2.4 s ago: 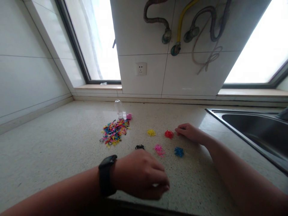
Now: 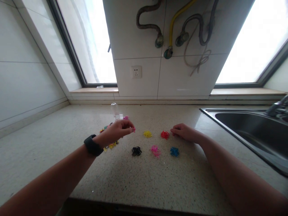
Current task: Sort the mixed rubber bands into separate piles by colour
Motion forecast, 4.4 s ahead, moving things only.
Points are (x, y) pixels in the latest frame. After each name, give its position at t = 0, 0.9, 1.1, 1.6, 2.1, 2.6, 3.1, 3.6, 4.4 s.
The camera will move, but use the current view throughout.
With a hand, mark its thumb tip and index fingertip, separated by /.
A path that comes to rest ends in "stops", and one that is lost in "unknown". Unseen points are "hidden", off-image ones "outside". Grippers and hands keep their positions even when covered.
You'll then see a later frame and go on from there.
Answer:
pinkish-red rubber band: (134, 130) (153, 151) (155, 153) hidden hidden hidden (156, 153) (156, 153) (156, 147)
left hand: (135, 131)/(134, 132) (153, 153)/(152, 152) (153, 155)/(152, 154) (153, 154)/(150, 155) (154, 156)/(151, 157) (153, 156)/(149, 158) (153, 157)/(149, 158) (154, 157)/(149, 159) (154, 158)/(150, 160)
right hand: (170, 131)/(175, 137) (169, 131)/(174, 136) (169, 131)/(174, 137) (169, 131)/(173, 137) (169, 131)/(174, 137) (160, 150)/(162, 150) (158, 155)/(161, 156) (159, 155)/(160, 154) (158, 147)/(160, 147)

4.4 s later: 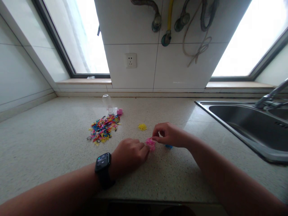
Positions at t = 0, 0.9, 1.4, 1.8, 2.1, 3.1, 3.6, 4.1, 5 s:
pinkish-red rubber band: (151, 139) (158, 128) (161, 125) hidden hidden hidden hidden hidden hidden
black rubber band: hidden hidden hidden hidden hidden hidden hidden (103, 118) (134, 136)
left hand: (148, 151)/(144, 153) (150, 158)/(150, 154) (150, 161)/(151, 157) (151, 165)/(153, 162) (152, 173)/(149, 170) (102, 115)/(103, 116) (102, 118)/(103, 115) (104, 116)/(104, 113) (129, 135)/(131, 133)
right hand: (153, 140)/(154, 140) (158, 127)/(159, 129) (163, 125)/(163, 126) (165, 119)/(164, 121) (165, 120)/(163, 122) stops

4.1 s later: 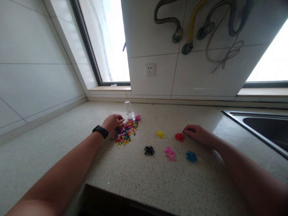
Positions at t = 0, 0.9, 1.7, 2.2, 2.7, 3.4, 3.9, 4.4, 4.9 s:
black rubber band: (123, 122) (157, 143) (150, 144) (147, 146) hidden hidden hidden hidden hidden
yellow rubber band: hidden hidden hidden hidden hidden hidden hidden (138, 128) (161, 127)
left hand: (124, 120)/(124, 118) (152, 142)/(154, 140) (148, 144)/(150, 144) (145, 145)/(147, 146) outside/(191, 215) outside outside outside outside
right hand: (184, 132)/(183, 134) (184, 132)/(183, 134) (184, 132)/(183, 134) (184, 132)/(184, 135) (184, 131)/(184, 134) (183, 128)/(181, 130) (148, 130)/(148, 128) (139, 129)/(141, 129) (162, 128)/(162, 130)

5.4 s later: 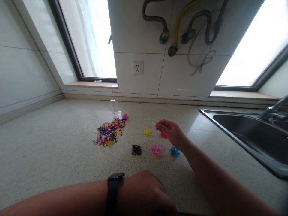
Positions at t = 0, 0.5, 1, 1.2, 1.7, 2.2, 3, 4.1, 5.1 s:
yellow rubber band: (154, 124) (154, 124) (151, 132) hidden hidden hidden hidden hidden hidden
left hand: outside outside outside outside outside outside (152, 158)/(156, 158) (119, 120)/(119, 120) (119, 118)/(117, 122)
right hand: (157, 125)/(156, 128) (156, 126)/(155, 128) (153, 131)/(154, 132) (153, 133)/(153, 134) (166, 121)/(163, 124) (168, 122)/(166, 126) stops

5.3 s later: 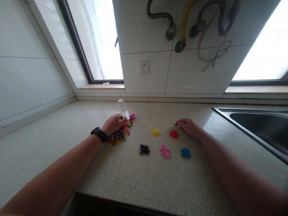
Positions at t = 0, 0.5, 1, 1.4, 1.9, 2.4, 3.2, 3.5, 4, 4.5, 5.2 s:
red rubber band: hidden (130, 116) (146, 125) (151, 130) (156, 136) (158, 135) (176, 131) hidden hidden hidden hidden
left hand: (127, 120)/(126, 119) (131, 115)/(131, 121) (146, 123)/(146, 128) (151, 129)/(150, 132) (156, 137)/(155, 138) (156, 137)/(155, 139) (154, 141)/(155, 142) (154, 141)/(155, 143) (153, 141)/(154, 143) (126, 113)/(125, 118) (126, 123)/(125, 123)
right hand: (176, 122)/(175, 126) (176, 122)/(175, 126) (177, 122)/(175, 127) (176, 122)/(174, 126) (157, 141)/(158, 138) (160, 135)/(160, 137) (177, 131)/(176, 132) (179, 130)/(176, 131) (178, 125)/(176, 127) stops

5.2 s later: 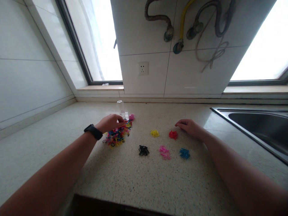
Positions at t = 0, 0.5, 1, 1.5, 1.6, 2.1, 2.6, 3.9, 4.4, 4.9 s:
blue rubber band: (124, 122) (139, 116) (158, 129) (188, 159) (193, 159) (194, 161) (194, 161) hidden hidden hidden
left hand: (125, 124)/(124, 124) (138, 118)/(139, 121) (157, 132)/(157, 135) (188, 163)/(183, 163) (191, 162)/(184, 162) (191, 161)/(185, 163) (199, 209)/(191, 207) outside/(194, 215) outside outside/(196, 215)
right hand: (177, 125)/(175, 127) (177, 125)/(175, 127) (177, 125)/(175, 127) (176, 125)/(174, 127) (176, 125)/(174, 127) (176, 125)/(173, 126) (176, 125)/(174, 127) (136, 126)/(134, 127) (128, 128)/(131, 128) (133, 125)/(133, 125)

